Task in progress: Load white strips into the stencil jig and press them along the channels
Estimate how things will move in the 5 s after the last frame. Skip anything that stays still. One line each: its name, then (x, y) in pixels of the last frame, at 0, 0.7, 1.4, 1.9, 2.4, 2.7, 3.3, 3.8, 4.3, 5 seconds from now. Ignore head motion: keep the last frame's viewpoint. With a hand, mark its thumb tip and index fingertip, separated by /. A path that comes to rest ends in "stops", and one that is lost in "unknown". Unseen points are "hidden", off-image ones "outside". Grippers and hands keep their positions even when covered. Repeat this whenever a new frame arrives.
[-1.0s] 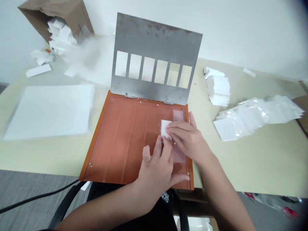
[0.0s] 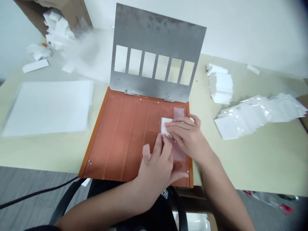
white card in clear film: (167, 127) (166, 129) (166, 130) (166, 129) (166, 127) (208, 119) (225, 123) (207, 128) (186, 166) (191, 182)
left hand: (188, 170)/(170, 141) (187, 170)/(171, 139) (183, 167)/(172, 139) (181, 164)/(169, 138) (180, 165)/(169, 139) (179, 165)/(174, 140) (180, 165)/(173, 141) (184, 163)/(180, 139) (188, 172)/(180, 143) (190, 186)/(178, 148)
right hand: (172, 130)/(165, 133) (178, 130)/(171, 127) (174, 127)/(168, 122) (166, 125)/(167, 120) (166, 126)/(166, 120) (208, 117)/(210, 103) (226, 119)/(224, 118) (211, 127)/(210, 112) (187, 165)/(189, 150) (204, 179)/(202, 163)

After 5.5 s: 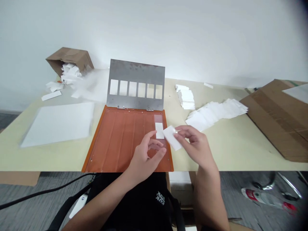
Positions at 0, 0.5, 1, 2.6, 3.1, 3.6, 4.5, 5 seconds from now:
white card in clear film: (173, 138) (161, 148) (158, 151) (162, 156) (163, 155) (162, 153) (154, 154) (156, 155)
left hand: (164, 149)/(158, 133) (160, 148)/(157, 137) (159, 152)/(155, 140) (156, 163)/(165, 159) (157, 162)/(164, 158) (156, 160)/(163, 157) (158, 156)/(157, 147) (158, 157)/(156, 145)
right hand: (176, 135)/(175, 131) (195, 147)/(195, 145) (177, 159)/(184, 154) (168, 159)/(179, 170) (168, 158)/(179, 167) (168, 156)/(174, 160) (166, 157)/(170, 160) (163, 149)/(166, 142)

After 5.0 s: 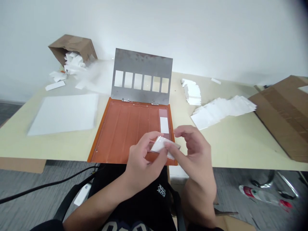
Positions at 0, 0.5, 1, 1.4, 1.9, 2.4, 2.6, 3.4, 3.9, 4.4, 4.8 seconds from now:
white card in clear film: (165, 147) (173, 147) (199, 119) stops
left hand: (165, 149)/(164, 138) (174, 148)/(173, 137) (169, 139)/(167, 125) (162, 139)/(165, 138) (164, 149)/(165, 149) (166, 149)/(165, 144) (168, 146)/(166, 137) (163, 131)/(163, 125) (162, 130)/(157, 124) (175, 143)/(170, 131) (177, 143)/(170, 132)
right hand: (170, 142)/(174, 135) (177, 145)/(180, 132) (201, 120)/(202, 117) (177, 120)/(175, 119) (166, 124)/(165, 125) (166, 124)/(165, 127) (167, 124)/(166, 128) (169, 127)/(165, 125) (168, 125)/(164, 119) (169, 125)/(165, 122) (170, 123)/(165, 122)

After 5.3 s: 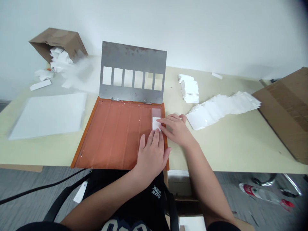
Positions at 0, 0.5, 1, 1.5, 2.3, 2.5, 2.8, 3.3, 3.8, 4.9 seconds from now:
left hand: (168, 146)/(162, 133) (168, 147)/(162, 133) (169, 149)/(162, 133) (172, 152)/(162, 132) stops
right hand: (161, 125)/(157, 123) (161, 125)/(157, 123) (161, 125)/(158, 124) (162, 125)/(158, 124) (162, 124)/(158, 124) (162, 124)/(158, 124) (161, 119)/(156, 114) (161, 118)/(158, 109) (160, 124)/(157, 125) (163, 126)/(158, 128)

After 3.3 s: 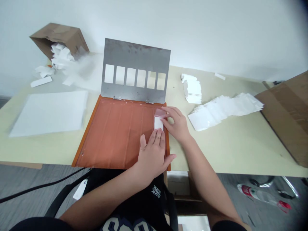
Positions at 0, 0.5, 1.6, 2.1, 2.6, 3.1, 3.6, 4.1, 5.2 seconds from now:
white card in clear film: (159, 124) (159, 124) (158, 125) (158, 124) (157, 124) (156, 126) (184, 114) hidden hidden
clear plastic film sheet: hidden hidden hidden hidden hidden (5, 116) (26, 117) (30, 117) (61, 112)
left hand: (175, 152)/(164, 132) (175, 153)/(164, 132) (175, 153)/(164, 132) (174, 152)/(163, 133) (171, 150)/(164, 133) (126, 131)/(126, 115) (70, 126)/(69, 118) (58, 124)/(48, 112) (102, 146)/(94, 126)
right hand: (163, 118)/(160, 109) (162, 124)/(159, 125) (165, 126)/(160, 128) (166, 126)/(155, 129) (168, 124)/(160, 124) (154, 129)/(158, 119) (183, 118)/(181, 110) (168, 125)/(171, 115) (97, 151)/(99, 141)

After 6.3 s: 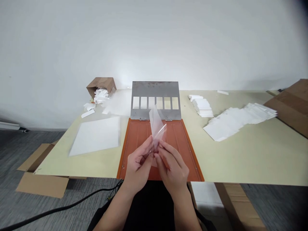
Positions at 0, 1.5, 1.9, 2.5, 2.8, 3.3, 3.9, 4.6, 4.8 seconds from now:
clear plastic film sheet: (157, 130) (143, 125) (145, 129) (145, 130) (145, 132) (148, 135) (150, 137) (156, 143) (157, 142)
left hand: (155, 153)/(154, 136) (155, 161)/(161, 161) (155, 159)/(162, 158) (158, 157)/(163, 157) (158, 158)/(163, 158) (159, 160)/(165, 160) (161, 161)/(167, 161) (165, 157)/(169, 160) (167, 157)/(169, 159)
right hand: (159, 155)/(156, 146) (163, 165)/(158, 159) (165, 160)/(159, 155) (166, 159)/(159, 154) (168, 159)/(160, 156) (167, 161)/(163, 162) (171, 159)/(169, 161) (193, 156)/(191, 157) (195, 157)/(193, 158)

